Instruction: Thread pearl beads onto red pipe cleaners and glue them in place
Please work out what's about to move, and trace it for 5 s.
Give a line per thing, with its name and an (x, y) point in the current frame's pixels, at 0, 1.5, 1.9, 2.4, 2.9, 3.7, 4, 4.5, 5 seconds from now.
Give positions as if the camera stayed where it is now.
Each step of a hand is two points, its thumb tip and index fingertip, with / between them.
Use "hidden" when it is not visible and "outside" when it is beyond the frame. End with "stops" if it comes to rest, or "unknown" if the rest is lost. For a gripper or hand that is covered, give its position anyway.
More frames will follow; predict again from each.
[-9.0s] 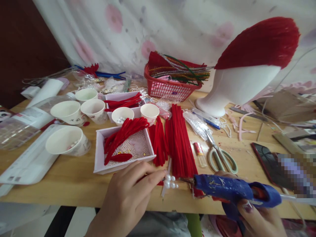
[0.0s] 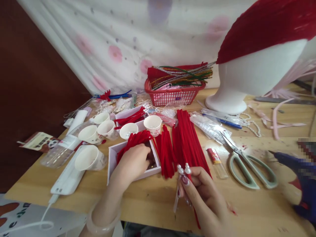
pair of red pipe cleaners with pearl tips: (187, 180) (161, 189) (162, 188) (162, 189) (165, 185) (168, 188) stops
left hand: (145, 160)/(151, 163) (142, 164)/(148, 171) (144, 164)/(149, 171) (145, 170)/(150, 172) (134, 166)/(147, 163) (139, 175)/(155, 172) (139, 176)/(156, 170) (140, 175)/(156, 174) (141, 177)/(157, 173)
right hand: (184, 175)/(182, 180) (153, 187)/(154, 197) (155, 185)/(155, 196) (155, 187)/(154, 199) (156, 181)/(159, 194) (158, 182)/(156, 180) stops

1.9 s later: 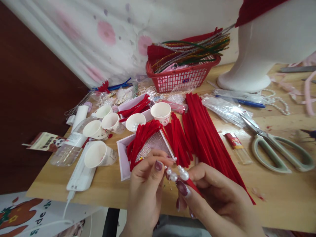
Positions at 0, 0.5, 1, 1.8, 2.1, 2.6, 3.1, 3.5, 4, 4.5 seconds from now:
pair of red pipe cleaners with pearl tips: (187, 184) (186, 185) (191, 182) (197, 186) (198, 186) (197, 188) (198, 188) (198, 187) (200, 179) (206, 170)
left hand: (162, 159)/(168, 165) (164, 166)/(170, 168) (151, 162)/(164, 157) (158, 172)/(176, 167) (158, 173)/(178, 165) (160, 172)/(179, 170) (161, 174)/(180, 169) (159, 174)/(176, 168) (175, 180)/(178, 186) (176, 195)/(181, 204)
right hand: (178, 182)/(179, 193) (178, 184)/(179, 197) (181, 178)/(183, 191) (184, 180)/(179, 176) (184, 181)/(178, 172) (184, 182)/(179, 173) (185, 183)/(180, 174) (186, 182)/(180, 171) (193, 175)/(186, 164) (199, 164)/(195, 151)

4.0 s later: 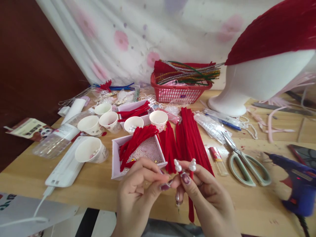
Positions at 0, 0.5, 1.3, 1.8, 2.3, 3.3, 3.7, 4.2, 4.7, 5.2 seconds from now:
pair of red pipe cleaners with pearl tips: (188, 178) (192, 172) (194, 171) (144, 89) (149, 106) hidden hidden hidden hidden hidden
pair of red pipe cleaners: hidden hidden hidden hidden hidden hidden (206, 152) (218, 164) (223, 163) (224, 164)
left hand: (166, 177)/(169, 182) (167, 189)/(168, 200) (189, 185)/(198, 186) (150, 95)/(147, 93) (154, 111)/(153, 106) (181, 133)/(180, 127) (209, 134)/(208, 132) (143, 128)/(141, 124) (145, 130)/(143, 127) (151, 113)/(155, 116)
right hand: (182, 174)/(177, 165) (187, 166)/(186, 155) (188, 170)/(185, 152) (218, 180)/(209, 164) (210, 167)/(205, 157) (225, 168)/(226, 162) (214, 172)/(207, 155) (218, 166)/(195, 156) (221, 166)/(201, 159) (221, 163)/(202, 153)

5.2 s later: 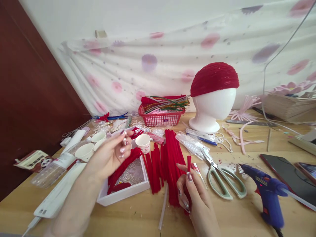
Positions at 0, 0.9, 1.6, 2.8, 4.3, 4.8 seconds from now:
pair of red pipe cleaners: (189, 174) (164, 186) (162, 186) (165, 191) hidden hidden
large white pearl bead: (122, 150) hidden (147, 175) (149, 184) hidden hidden
large white pearl bead: hidden hidden hidden hidden (142, 180) (152, 181)
left hand: (130, 137)/(132, 139) (144, 170)/(151, 170) (150, 176)/(156, 174) (154, 183)/(159, 183) (144, 170)/(146, 181) (149, 179)/(146, 187)
right hand: (184, 173)/(175, 167) (156, 183)/(162, 199) (151, 183)/(161, 199) (153, 193)/(163, 205) unknown

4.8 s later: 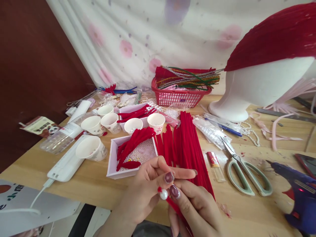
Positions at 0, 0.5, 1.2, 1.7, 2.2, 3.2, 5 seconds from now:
pair of red pipe cleaners: hidden (187, 193) (204, 178) (207, 178) (198, 196) (187, 187) hidden
large white pearl bead: hidden (178, 184) (198, 165) (200, 165) (181, 180) (172, 174) hidden
large white pearl bead: (174, 170) (185, 172) (206, 165) (210, 166) (205, 181) (193, 173) hidden
left hand: (177, 173)/(167, 178) (185, 157)/(189, 159) (162, 131)/(159, 127) (172, 122)/(173, 123) (178, 158)/(176, 158) (172, 156)/(171, 156) (165, 156)/(168, 164)

